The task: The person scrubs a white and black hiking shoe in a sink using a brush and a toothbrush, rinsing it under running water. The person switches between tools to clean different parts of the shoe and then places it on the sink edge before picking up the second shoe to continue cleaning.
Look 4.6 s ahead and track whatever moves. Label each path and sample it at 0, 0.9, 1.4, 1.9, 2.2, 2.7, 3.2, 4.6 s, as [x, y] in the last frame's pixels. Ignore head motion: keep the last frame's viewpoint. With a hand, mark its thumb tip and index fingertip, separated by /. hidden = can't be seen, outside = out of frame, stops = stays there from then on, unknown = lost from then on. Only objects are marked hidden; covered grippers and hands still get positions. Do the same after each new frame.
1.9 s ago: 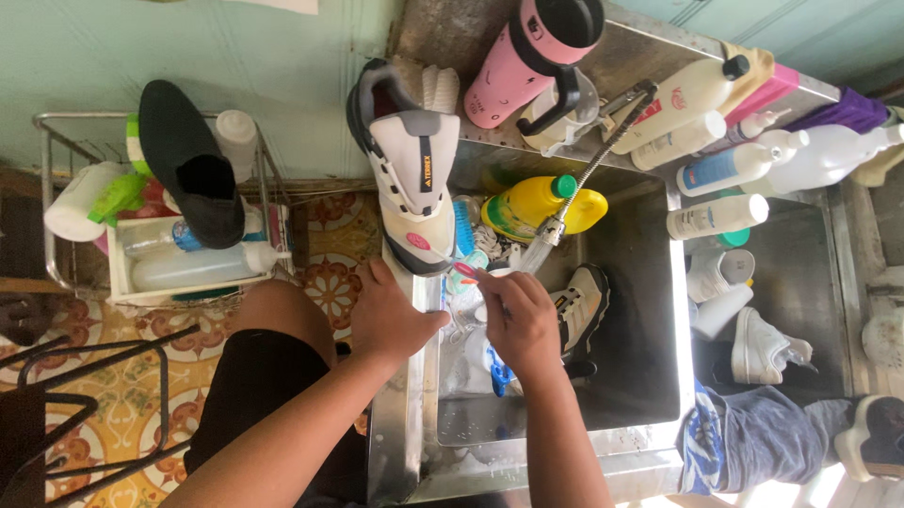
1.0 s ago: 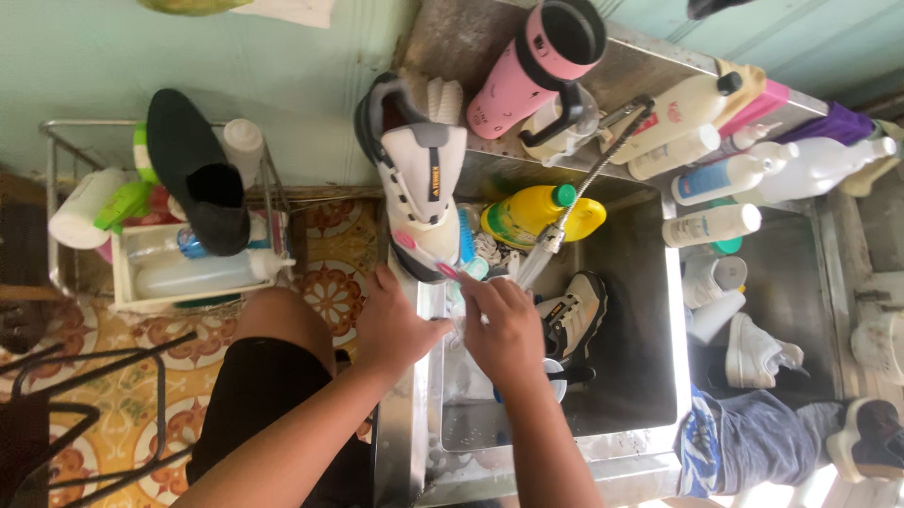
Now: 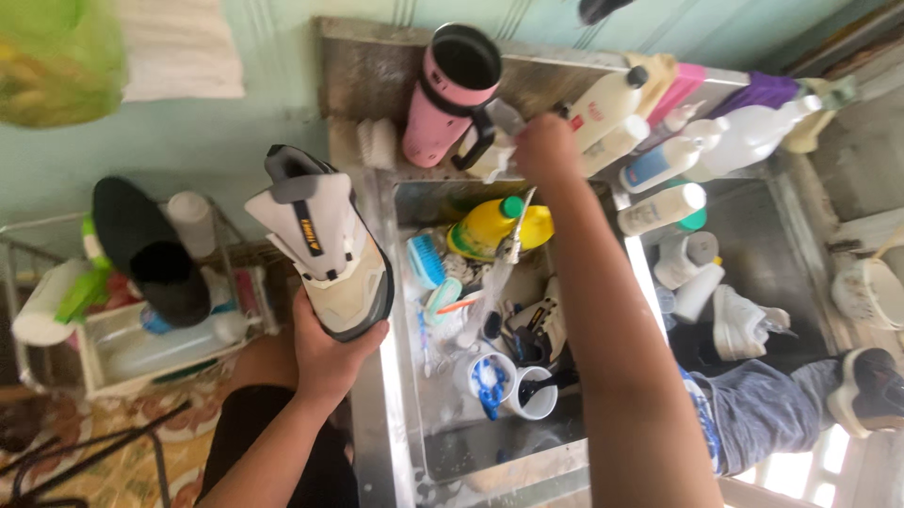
beige and grey Terrex hiking shoe: [328, 246] [280, 425] [308, 457] [328, 444] [339, 444] [334, 445] [338, 434] [346, 429]
pink and white toothbrush: [501, 239] [432, 409] [419, 436] [465, 396] [454, 375] [449, 372] [447, 373] [535, 163]
left hand: [382, 323]/[332, 275] outside/[286, 426] outside/[312, 444] outside/[318, 439] outside/[329, 442] outside/[330, 447] outside/[331, 447] outside/[338, 426]
right hand: [519, 150]/[527, 149] [457, 420]/[450, 409] [450, 437]/[442, 426] [479, 405]/[472, 395] [469, 387]/[467, 378] [466, 382]/[462, 372] [471, 381]/[467, 372] [548, 163]/[552, 158]

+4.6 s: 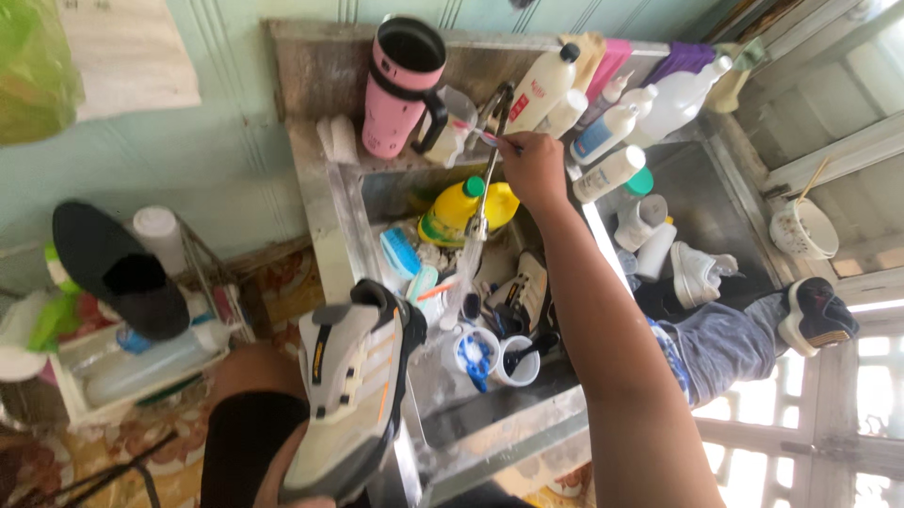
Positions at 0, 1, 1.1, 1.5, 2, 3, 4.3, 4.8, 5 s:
beige and grey Terrex hiking shoe: [353, 392] [356, 382] [357, 384] [356, 383] [356, 381] [378, 387] [358, 363] stops
pink and white toothbrush: [490, 138] [446, 339] [443, 338] [451, 333] [451, 328] [473, 391] [519, 299] [484, 120] [487, 126]
left hand: [321, 490]/[342, 407] [335, 503]/[340, 417] [338, 503]/[338, 417] [338, 503]/[339, 415] [339, 499]/[339, 414] outside/[352, 411] [367, 478]/[328, 382] [359, 438]/[301, 369] [326, 424]/[315, 385]
right hand: [502, 136]/[505, 132] [467, 341]/[462, 336] [465, 342]/[462, 337] [473, 335]/[467, 329] [473, 331]/[468, 325] [492, 386]/[485, 382] [539, 315]/[536, 309] [485, 120]/[489, 123] [475, 128]/[479, 129]

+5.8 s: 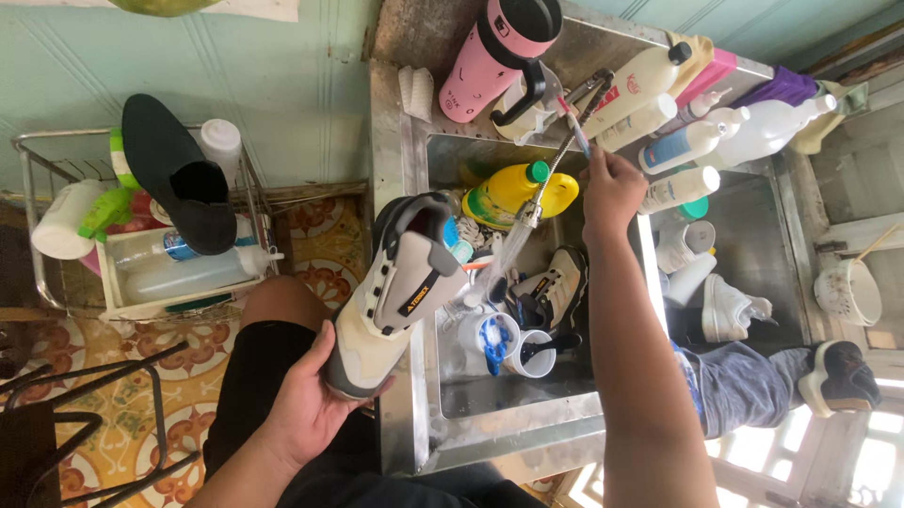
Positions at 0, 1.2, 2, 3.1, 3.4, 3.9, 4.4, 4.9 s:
beige and grey Terrex hiking shoe: [391, 299] [422, 319] [417, 320] [423, 319] [427, 319] [438, 310] [433, 302] [438, 300]
pink and white toothbrush: [581, 135] [515, 364] [464, 328] [434, 386] [442, 431] [574, 156] [584, 142] [592, 128]
left hand: [325, 323]/[368, 318] [380, 365]/[384, 328] [402, 370]/[385, 326] [377, 362]/[380, 327] [373, 361]/[383, 327] [380, 332]/[388, 307] [375, 327]/[378, 313] [385, 327]/[392, 299]
right hand: [596, 148]/[586, 158] [528, 391]/[532, 373] [478, 353]/[478, 338] [438, 417]/[444, 413] [451, 455]/[456, 452] [584, 171]/[585, 170] [551, 97]/[564, 96] [605, 139]/[603, 140]

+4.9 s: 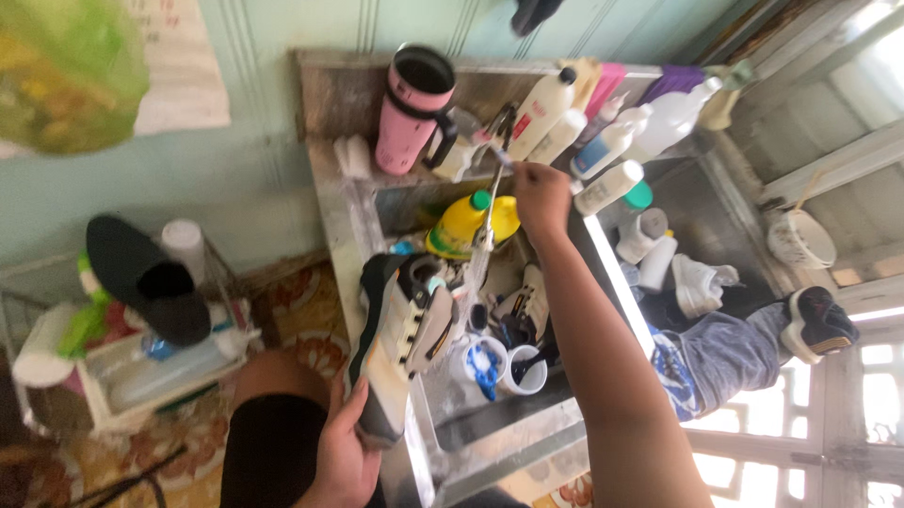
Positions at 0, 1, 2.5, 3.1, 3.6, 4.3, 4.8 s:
beige and grey Terrex hiking shoe: [395, 343] [398, 329] [333, 211] stops
pink and white toothbrush: [504, 158] [426, 427] [489, 413] [500, 408] [619, 350] [585, 334] [524, 315]
left hand: [358, 382]/[363, 355] [345, 368]/[359, 344] [254, 262]/[260, 264] [374, 273]/[274, 249] [435, 321]/[422, 317] [420, 321]/[409, 319] [360, 323]/[350, 322]
right hand: [517, 164]/[517, 165] [439, 449]/[440, 438] [501, 424]/[506, 414] [512, 428]/[518, 416] [630, 370]/[625, 363] [597, 359]/[594, 351] [537, 337]/[532, 330]

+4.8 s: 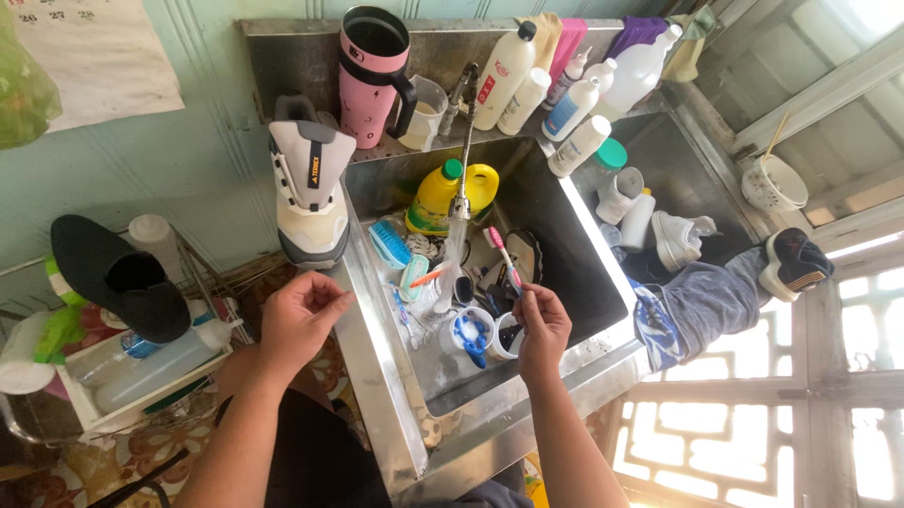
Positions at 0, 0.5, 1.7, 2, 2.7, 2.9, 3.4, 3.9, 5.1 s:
pink and white toothbrush: [513, 272] [589, 275] [464, 224] [463, 232] [540, 250] [481, 235] [562, 273] [565, 282] hidden
beige and black hiking shoe with black tread: [514, 265] [514, 265] [514, 265] [514, 265] [514, 265] [514, 265] [514, 265] [514, 265] [522, 226]
left hand: [350, 296]/[340, 297] [429, 299]/[418, 298] [304, 276]/[293, 279] [281, 270]/[270, 272] [387, 254]/[377, 255] [323, 263]/[313, 268] [429, 265]/[421, 269] [434, 271]/[430, 278] [412, 357]/[401, 357]
right hand: [528, 292]/[522, 286] [603, 299]/[598, 291] [484, 240]/[476, 235] [482, 243]/[475, 238] [556, 270]/[550, 264] [499, 252]/[492, 247] [574, 290]/[570, 284] [577, 302]/[571, 294] [521, 247]/[562, 215]

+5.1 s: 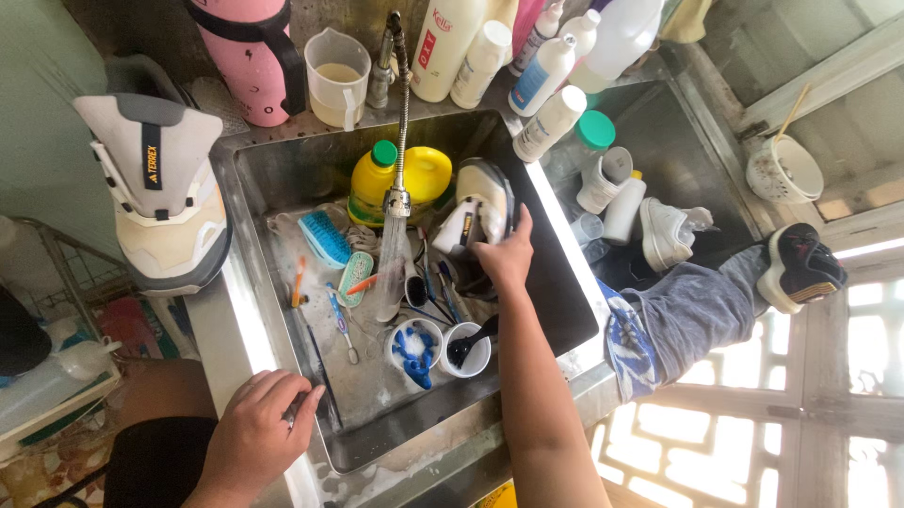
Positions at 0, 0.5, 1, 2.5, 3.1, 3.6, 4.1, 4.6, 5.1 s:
beige and black hiking shoe with black tread: [476, 223] [402, 298] [369, 283] [414, 257] [423, 249] [441, 240] [422, 243] [392, 270] [362, 320]
left hand: [319, 394]/[304, 395] [342, 370]/[328, 347] [362, 305]/[350, 287] [396, 237]/[390, 250] [401, 243]/[407, 261] [381, 223]/[393, 230] [374, 220]/[390, 237] [355, 260]/[370, 272] [346, 369]/[325, 318]
right hand: [478, 246]/[526, 207] [409, 306]/[420, 276] [381, 305]/[406, 261] [414, 253]/[452, 248] [425, 249]/[435, 255] [437, 241]/[441, 246] [426, 244]/[419, 252] [393, 262]/[389, 273] [402, 261]/[379, 269]

